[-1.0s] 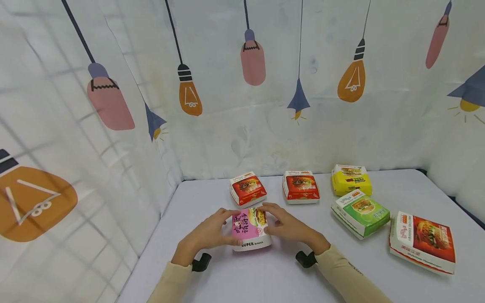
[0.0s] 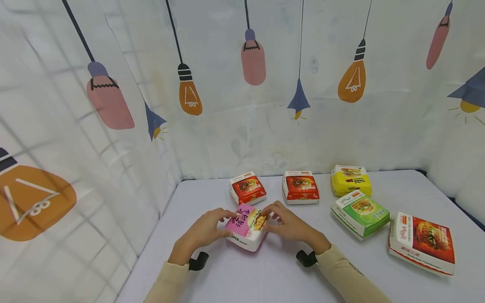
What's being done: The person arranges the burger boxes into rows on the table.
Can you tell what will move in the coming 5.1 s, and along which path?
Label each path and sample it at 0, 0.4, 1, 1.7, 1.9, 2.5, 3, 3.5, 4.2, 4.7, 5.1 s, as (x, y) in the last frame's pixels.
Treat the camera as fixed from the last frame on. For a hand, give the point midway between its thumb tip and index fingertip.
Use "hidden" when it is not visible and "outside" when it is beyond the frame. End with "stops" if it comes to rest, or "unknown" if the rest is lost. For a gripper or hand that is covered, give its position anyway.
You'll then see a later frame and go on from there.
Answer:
left hand: (227, 228) (224, 226) (226, 221) (232, 226) (231, 227) (229, 227) (229, 227) (227, 217) (224, 193) (230, 191) (231, 189)
right hand: (255, 225) (256, 225) (254, 226) (250, 226) (250, 227) (247, 230) (248, 229) (252, 221) (249, 195) stops

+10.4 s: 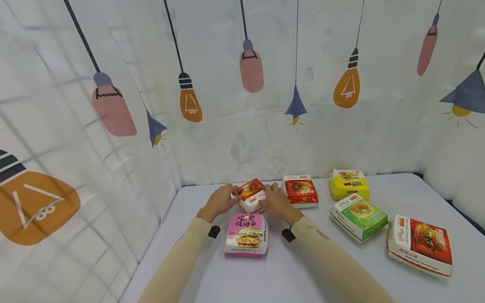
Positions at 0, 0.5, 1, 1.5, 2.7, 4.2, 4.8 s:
left hand: (234, 196) (237, 198) (234, 198) (234, 198) (227, 193) (284, 194) (283, 193)
right hand: (254, 196) (258, 198) (258, 199) (257, 199) (265, 206) (302, 186) (300, 186)

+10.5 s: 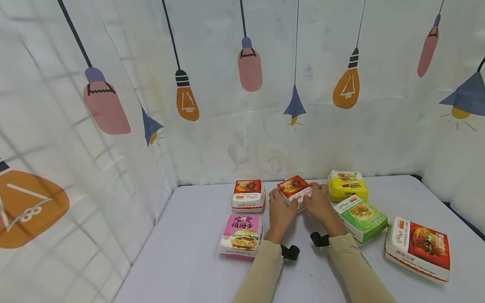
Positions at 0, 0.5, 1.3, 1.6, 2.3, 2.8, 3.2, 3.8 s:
green and white burger box: (361, 218) (361, 218) (361, 218) (361, 218) (361, 218) (361, 218) (359, 220) (339, 228)
left hand: (281, 195) (280, 194) (279, 194) (278, 193) (290, 186) (328, 210) (343, 222) (325, 229)
right hand: (302, 191) (302, 192) (302, 193) (302, 193) (323, 174) (348, 193) (354, 208) (335, 218)

